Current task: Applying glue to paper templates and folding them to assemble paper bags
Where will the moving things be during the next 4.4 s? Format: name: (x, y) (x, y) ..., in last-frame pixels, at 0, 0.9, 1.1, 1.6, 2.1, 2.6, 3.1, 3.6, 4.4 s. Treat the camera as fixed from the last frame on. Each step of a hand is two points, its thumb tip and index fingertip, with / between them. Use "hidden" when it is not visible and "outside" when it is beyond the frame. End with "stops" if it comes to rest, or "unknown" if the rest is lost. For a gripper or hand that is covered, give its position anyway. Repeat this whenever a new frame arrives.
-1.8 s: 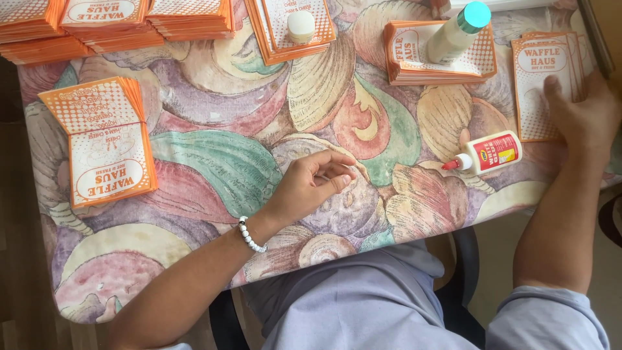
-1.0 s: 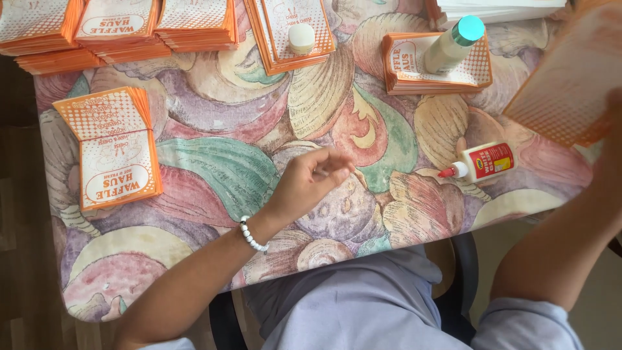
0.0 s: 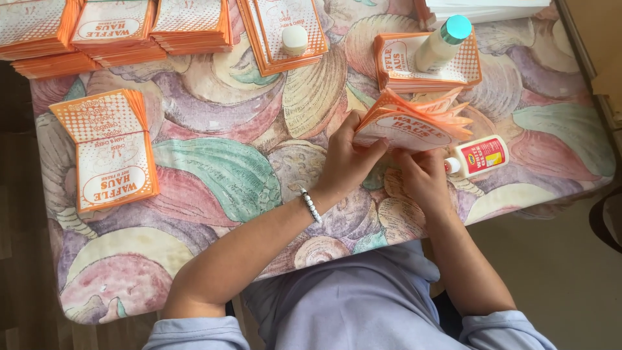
bunch of glued orange-and-white paper bags: (412, 122) (408, 104) (541, 62) (534, 44) (441, 60) (448, 57) (443, 64) (436, 63) (427, 59)
bottle with teal cap: (442, 45) (442, 45) (442, 45) (435, 13) (449, 17) (449, 24) (441, 46) stops
left hand: (387, 142)/(380, 132) (368, 107)/(356, 90) (405, 65)/(390, 35) (449, 32)/(427, 12) (462, 38)/(436, 24) (461, 43)/(434, 25) (440, 96)/(427, 4) (405, 94)/(411, 32) (339, 46)/(339, 35)
right hand: (396, 153)/(393, 129) (444, 147)/(449, 148) (576, 106)/(583, 113) (575, 75)/(574, 74) (473, 61)/(478, 60) (481, 52)/(486, 51) (473, 81)/(493, 1) (465, 96)/(456, 37) outside

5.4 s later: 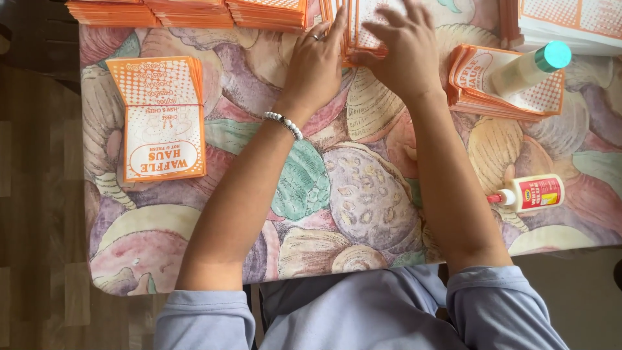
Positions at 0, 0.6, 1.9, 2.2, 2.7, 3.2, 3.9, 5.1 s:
bunch of orange-and-white paper templates: (362, 21) (358, 26) (393, 44) (398, 55) (434, 99) (438, 131) (443, 125) (443, 125)
Waffle Haus paper bag template: hidden hidden hidden hidden hidden (421, 110) (431, 126) (427, 150)
left hand: (335, 58)/(342, 6) (335, 54)/(340, 7) (356, 43)/(327, 64) (379, 74)/(365, 78) (400, 107)/(403, 83) (407, 118)/(379, 70) (405, 164)/(405, 129) (415, 147)/(411, 149)
right hand: (350, 55)/(362, 24) (370, 46)/(365, 45) (401, 40)/(405, 26) (397, 66)/(406, 21) (404, 104)/(412, 75) (433, 136)/(434, 117) (431, 176)/(442, 158) (459, 200)/(440, 182)

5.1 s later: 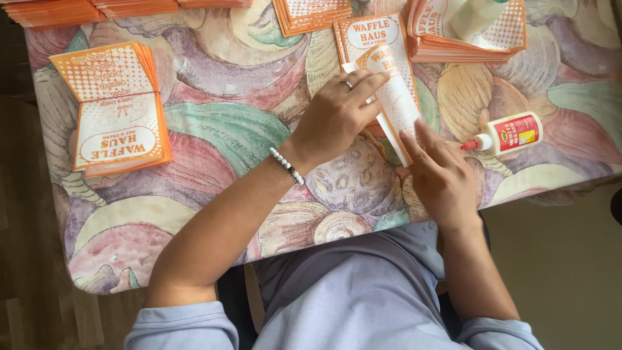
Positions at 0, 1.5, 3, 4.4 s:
Waffle Haus paper bag template: (387, 105) (412, 108) stops
white glue bottle with red nozzle: (511, 133) hidden (456, 183) (488, 167)
left hand: (375, 104)/(371, 106) (382, 156)/(422, 134) (376, 181)/(413, 145) (376, 179)/(414, 144)

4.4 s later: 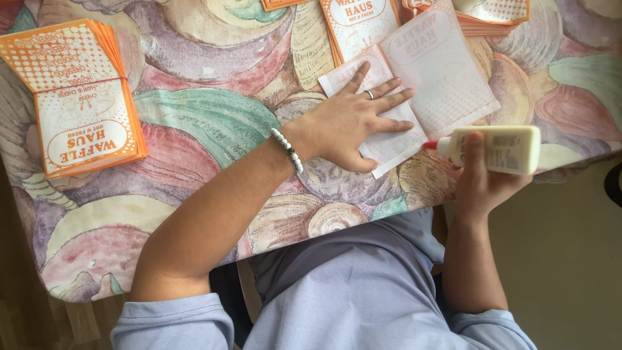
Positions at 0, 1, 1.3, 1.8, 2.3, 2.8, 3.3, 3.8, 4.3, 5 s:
Waffle Haus paper bag template: (408, 91) (385, 104) (387, 109) stops
white glue bottle with red nozzle: (491, 149) (517, 172) (459, 190) (441, 195) (458, 185) (490, 169) (512, 158) (534, 145) (526, 148) (564, 115)
left hand: (373, 165)/(412, 126) (380, 164)/(404, 132) (378, 161)/(406, 147) (384, 184)/(406, 146) (385, 184)/(406, 146) (382, 184)/(405, 146) (386, 187)/(415, 165) (386, 187)/(410, 171) (386, 185)/(410, 171) (390, 169)/(403, 163)
right hand: (476, 130)/(486, 139) (487, 158)/(502, 162) (422, 180)/(435, 179) (408, 188)/(419, 184) (429, 176)/(443, 178) (460, 157)/(474, 161) (483, 142)/(495, 151) (504, 130)/(512, 142) (499, 130)/(510, 142) (535, 114)/(538, 114)

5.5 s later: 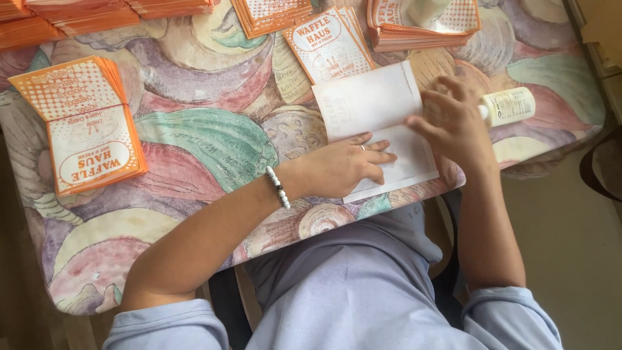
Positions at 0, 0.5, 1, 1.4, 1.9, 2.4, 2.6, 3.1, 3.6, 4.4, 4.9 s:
Waffle Haus paper bag template: (375, 132) (389, 145) (382, 164) (409, 161) (419, 133) (420, 135) (418, 132) (388, 104) (414, 120) (409, 123) (405, 120)
left hand: (361, 169)/(379, 183) (400, 209)/(396, 194) (399, 150)/(397, 150) (398, 137)/(403, 126) (394, 131)/(394, 103) (390, 123)/(391, 116) (393, 125)/(395, 117) (350, 88)/(352, 73) (380, 100)/(366, 108) (368, 89)/(370, 91) (367, 88)/(368, 88)
right hand: (409, 121)/(427, 95) (415, 148)/(417, 137) (423, 161)/(426, 170) (519, 160)/(489, 77) (430, 138)/(496, 80) (436, 137)/(487, 93) (404, 135)/(425, 107) (396, 142)/(433, 83) (445, 146)/(490, 66) (468, 110)/(511, 69) (460, 104)/(493, 68)

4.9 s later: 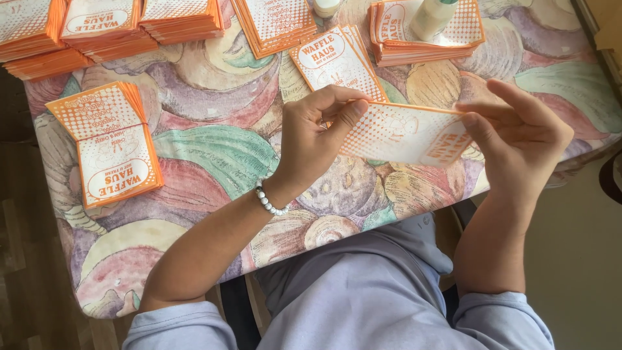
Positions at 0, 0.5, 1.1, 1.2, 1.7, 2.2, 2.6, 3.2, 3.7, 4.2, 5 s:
Waffle Haus paper bag template: (404, 133) (393, 125) (397, 124) (388, 121) (407, 68) (424, 119) (384, 83) (477, 48) (552, 48) stops
Waffle Haus paper bag template: (335, 71) (335, 71) (335, 71) (335, 71) (335, 71) (335, 71) (335, 71) (335, 71) (335, 71) (344, 74) (318, 83)
left hand: (365, 104)/(367, 104) (364, 105)/(367, 98) (362, 103)/(362, 98) (366, 112)/(367, 106) (333, 89)/(339, 82) (388, 116)/(379, 79) (338, 85)/(328, 102) (338, 85)/(328, 72) (344, 122)/(329, 80) (346, 122)/(327, 79) (308, 77)/(262, 37)
right hand: (461, 116)/(492, 81) (424, 116)/(433, 113) (411, 128)/(427, 92) (375, 139)/(391, 107) (436, 125)/(442, 95) (439, 143)/(430, 134) (460, 24)/(462, 3) (503, 64)/(521, 32) (546, 83)/(569, 67) (414, 120)/(438, 86) (330, 170)/(342, 113)

